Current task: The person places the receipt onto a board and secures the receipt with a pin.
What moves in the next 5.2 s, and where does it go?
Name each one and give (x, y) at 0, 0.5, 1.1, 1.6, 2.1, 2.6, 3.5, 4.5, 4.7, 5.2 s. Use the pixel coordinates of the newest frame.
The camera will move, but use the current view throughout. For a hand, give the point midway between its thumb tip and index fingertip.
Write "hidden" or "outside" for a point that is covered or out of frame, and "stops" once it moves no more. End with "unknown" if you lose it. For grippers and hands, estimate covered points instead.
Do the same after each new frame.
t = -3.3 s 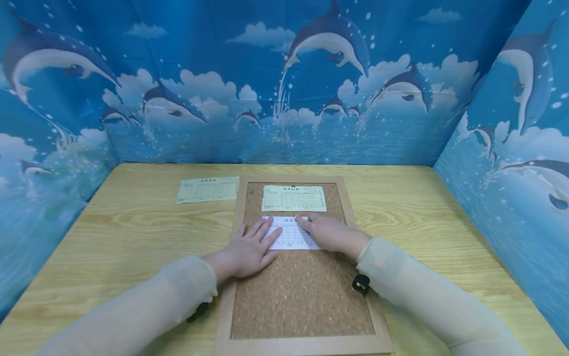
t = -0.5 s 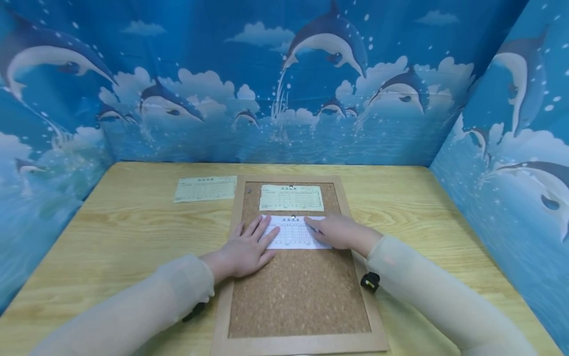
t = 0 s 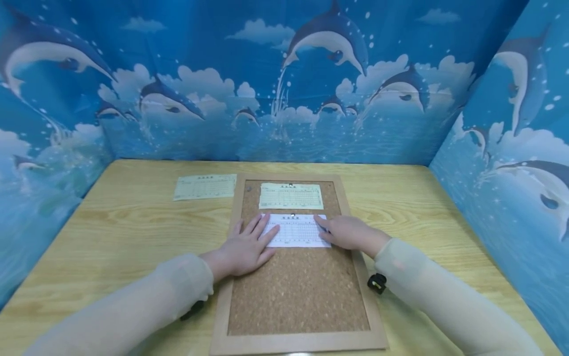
right hand: (317, 226) (316, 226) (321, 227) (320, 217) (311, 215) (297, 210) (280, 210) (257, 210) (251, 210) (244, 209)

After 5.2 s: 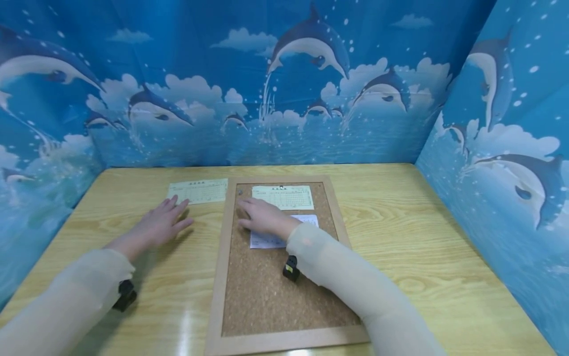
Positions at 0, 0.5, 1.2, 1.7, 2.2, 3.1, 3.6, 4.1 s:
left hand: (190, 209) (192, 208) (190, 204) (188, 201) (193, 199) (185, 212) (174, 206) (171, 204)
right hand: (235, 211) (227, 210) (215, 207) (212, 204) (207, 203) (208, 210) (207, 213) unknown

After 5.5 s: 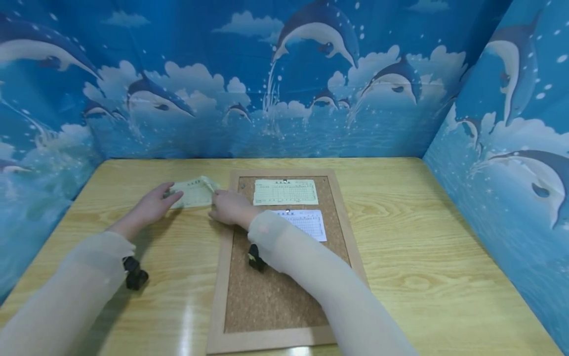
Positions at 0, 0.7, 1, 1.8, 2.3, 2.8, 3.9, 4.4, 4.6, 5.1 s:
pale green paper receipt: (193, 193) (192, 194) (192, 199) (197, 199) (199, 196) (193, 196) (191, 203) (195, 205) stops
left hand: (175, 186) (182, 208) unknown
right hand: (208, 207) (208, 192) (212, 192) (225, 183) (224, 193) (223, 194) (224, 203) (227, 206) (229, 206) (231, 208)

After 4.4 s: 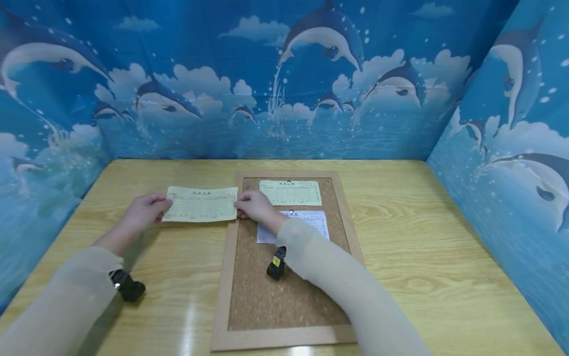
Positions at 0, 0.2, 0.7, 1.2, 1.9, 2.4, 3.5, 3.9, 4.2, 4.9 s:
pale green paper receipt: (201, 205) (203, 205) (204, 208) (209, 210) (212, 211) (214, 213) (222, 215) (224, 216) (227, 217) (233, 219)
left hand: (170, 203) (172, 205) (174, 204) (178, 207) (180, 208) (182, 210) (191, 212) (192, 213) (195, 215) (201, 217)
right hand: (232, 206) (234, 206) (236, 208) (241, 211) (245, 212) (246, 214) (255, 219) (257, 218) (260, 220) (266, 221)

